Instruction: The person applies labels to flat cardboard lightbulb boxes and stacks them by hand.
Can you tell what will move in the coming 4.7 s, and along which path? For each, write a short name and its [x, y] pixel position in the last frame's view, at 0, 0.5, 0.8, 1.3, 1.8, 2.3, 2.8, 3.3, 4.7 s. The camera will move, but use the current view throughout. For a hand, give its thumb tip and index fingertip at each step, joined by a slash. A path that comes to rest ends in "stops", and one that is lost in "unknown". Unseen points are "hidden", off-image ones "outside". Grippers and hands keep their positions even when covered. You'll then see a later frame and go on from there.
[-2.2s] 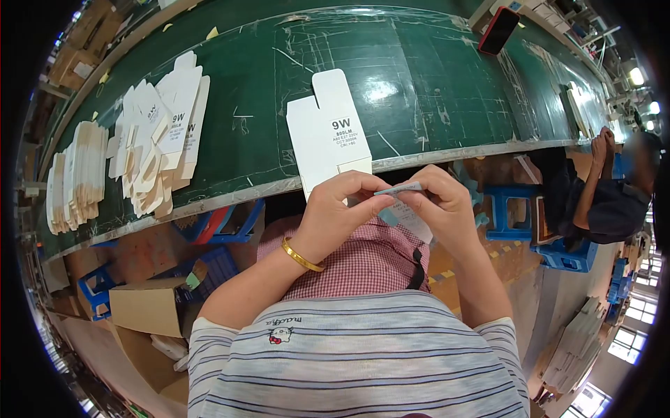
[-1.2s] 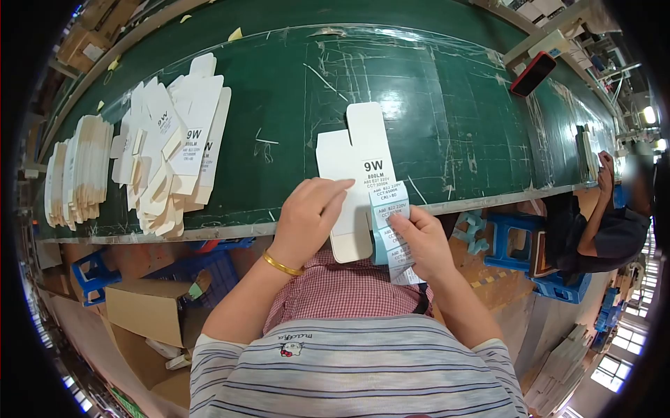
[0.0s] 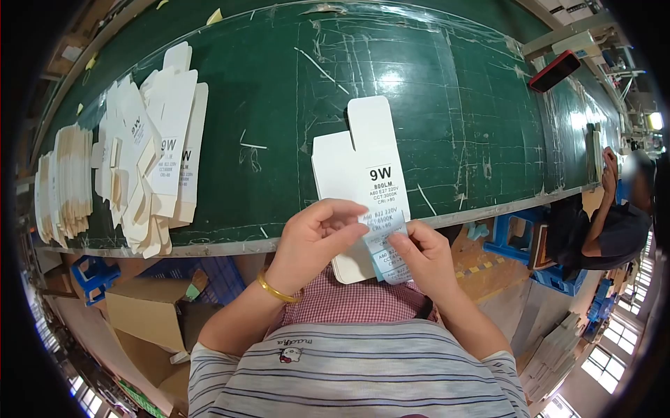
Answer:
blue-backed label strip: [388, 247] [388, 254] [396, 247] [397, 241] [396, 242] [396, 242] [398, 244] [402, 273] [413, 286]
flat white 9W box: [360, 183] [360, 183] [360, 183] [360, 183] [360, 183] [360, 183] [360, 183] [360, 183] [200, 95]
left hand: [356, 226]/[361, 211] [356, 232]/[352, 225] [359, 216]/[364, 199] [348, 221]/[369, 202] [351, 219]/[370, 199] [353, 217]/[371, 199] [353, 218]/[378, 198] [378, 234]/[397, 209] [174, 229]/[171, 214]
right hand: [390, 236]/[390, 238] [395, 243]/[391, 238] [399, 228]/[389, 231] [400, 216]/[389, 224] unknown

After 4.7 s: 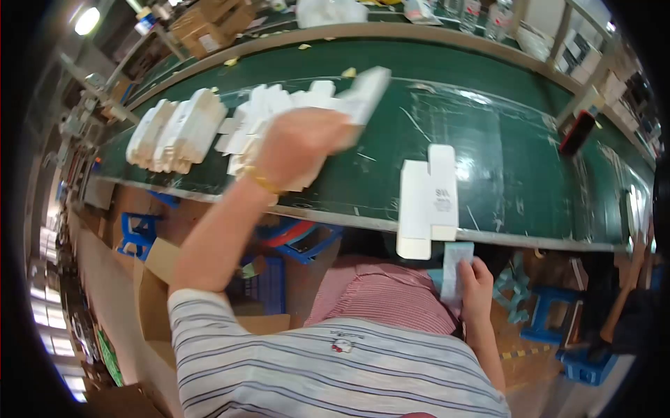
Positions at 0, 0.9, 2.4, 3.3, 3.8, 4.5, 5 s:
blue-backed label strip: [455, 274] [458, 255] [446, 235] [446, 241] [454, 268] [454, 276] [458, 266]
flat white 9W box: [351, 110] [281, 126] [281, 126] [281, 126] [281, 126] hidden hidden
flat white 9W box: [428, 199] [428, 199] [428, 199] [428, 199] [428, 199] [428, 194] [287, 137]
left hand: [339, 143]/[346, 132] [448, 249]/[449, 247] [420, 219]/[436, 203] [423, 217]/[438, 201] [431, 216]/[447, 203] [435, 225]/[436, 221] [309, 147]/[313, 138]
right hand: [462, 261]/[457, 267] [461, 247]/[461, 245] [452, 222]/[444, 230] [451, 227]/[445, 235] [460, 265]/[452, 272] [458, 274]/[452, 278] [463, 264]/[457, 269]

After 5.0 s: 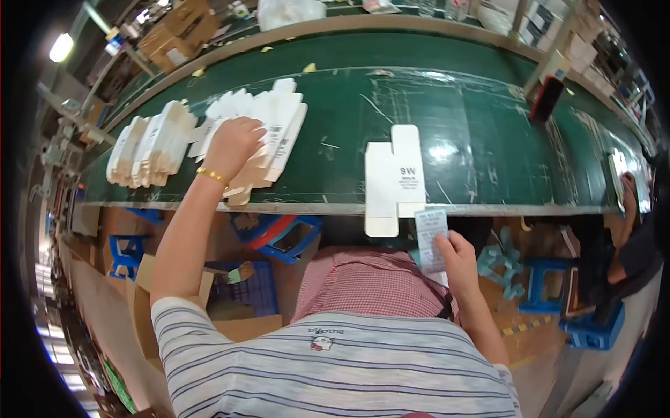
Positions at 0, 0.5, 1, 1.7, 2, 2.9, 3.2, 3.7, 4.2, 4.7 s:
blue-backed label strip: [432, 240] [432, 239] [430, 233] [409, 217] [410, 211] [412, 216] [412, 218] [414, 225] [432, 251] [431, 253]
flat white 9W box: [395, 180] [395, 180] [395, 180] [395, 180] [395, 180] [395, 180] [395, 180] [395, 180] [395, 180] [337, 109]
left hand: [269, 140]/[272, 131] [419, 238]/[422, 225] [420, 229]/[418, 227] [398, 193]/[399, 189] [398, 191]/[398, 179] [383, 194]/[396, 180] [384, 193]/[397, 180] [386, 192]/[405, 177] [403, 203]/[410, 191] [323, 134]/[332, 122]
right hand: [437, 238]/[432, 244] [434, 235]/[434, 222] [430, 225]/[429, 224] [411, 208]/[407, 211] [413, 205]/[408, 213] [415, 202]/[409, 211] [414, 204]/[409, 212] [421, 219]/[417, 229] [441, 244]/[436, 253] [438, 244]/[433, 253]

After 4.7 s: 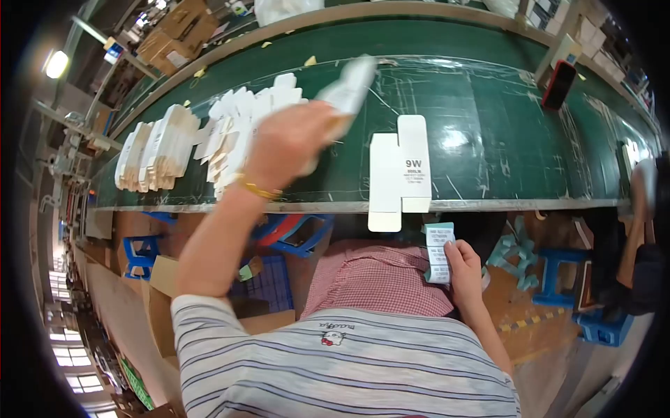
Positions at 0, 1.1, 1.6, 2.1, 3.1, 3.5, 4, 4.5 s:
blue-backed label strip: [440, 253] [435, 236] [420, 219] [413, 204] [418, 203] stops
flat white 9W box: [337, 104] [253, 130] stops
left hand: [320, 134]/[329, 121] [429, 234]/[429, 227] [410, 209]/[407, 207] [401, 190]/[406, 179] [388, 189]/[400, 173] [390, 188]/[402, 173] [390, 187]/[404, 172] [392, 187]/[413, 171]
right hand: [447, 243]/[443, 253] [439, 223]/[442, 228] [427, 214]/[425, 209] [419, 195]/[420, 203] [421, 187]/[417, 199] [421, 188]/[417, 198] stops

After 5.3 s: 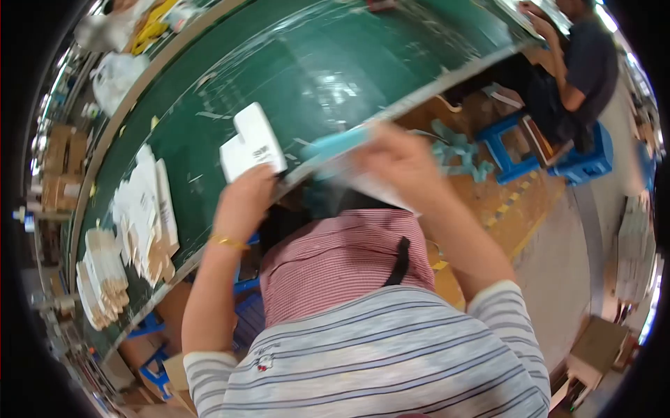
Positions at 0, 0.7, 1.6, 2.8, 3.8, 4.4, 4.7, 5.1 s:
flat white 9W box: [252, 153] [231, 196] [151, 199] [160, 178] [170, 157] hidden hidden hidden
loose pile of flat white boxes: [144, 217] [144, 217] [136, 226] [153, 207] [151, 177] [187, 144] [186, 125] [220, 127]
left hand: [268, 186]/[267, 168] [239, 265]/[231, 249] [114, 240]/[103, 247] [137, 229]/[137, 222] [135, 208]/[130, 201] [169, 168]/[161, 157] [184, 163]/[181, 151] [212, 156]/[198, 144]
right hand: [359, 163]/[349, 155] [244, 194]/[238, 189] [148, 195]/[158, 196] [152, 184]/[160, 171] [158, 159]/[162, 147] [183, 139]/[186, 129] [179, 123]/[167, 98] [233, 125]/[209, 107]

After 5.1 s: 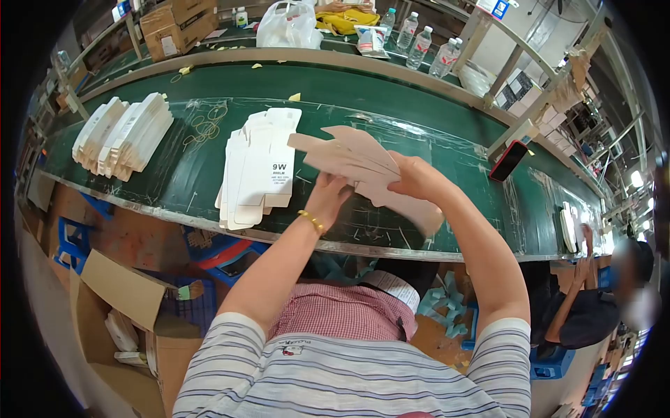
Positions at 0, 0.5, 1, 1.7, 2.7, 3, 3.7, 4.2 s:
loose pile of flat white boxes: [366, 172] [375, 172] [372, 182] [374, 174] [359, 177] [369, 158] [410, 184] [296, 156]
left hand: [342, 184]/[339, 165] [357, 164]/[371, 137] [333, 140]/[334, 133] [335, 113]/[335, 110] [371, 145]/[372, 145] [276, 110]/[277, 105] [252, 136]/[238, 127] [223, 147]/[225, 159]
right hand: [391, 190]/[383, 158] [394, 194]/[393, 154] [398, 199]/[398, 156] [408, 202]/[403, 171] [400, 185]/[401, 167] [410, 184]/[415, 161] [421, 194]/[426, 165] [300, 147]/[304, 150]

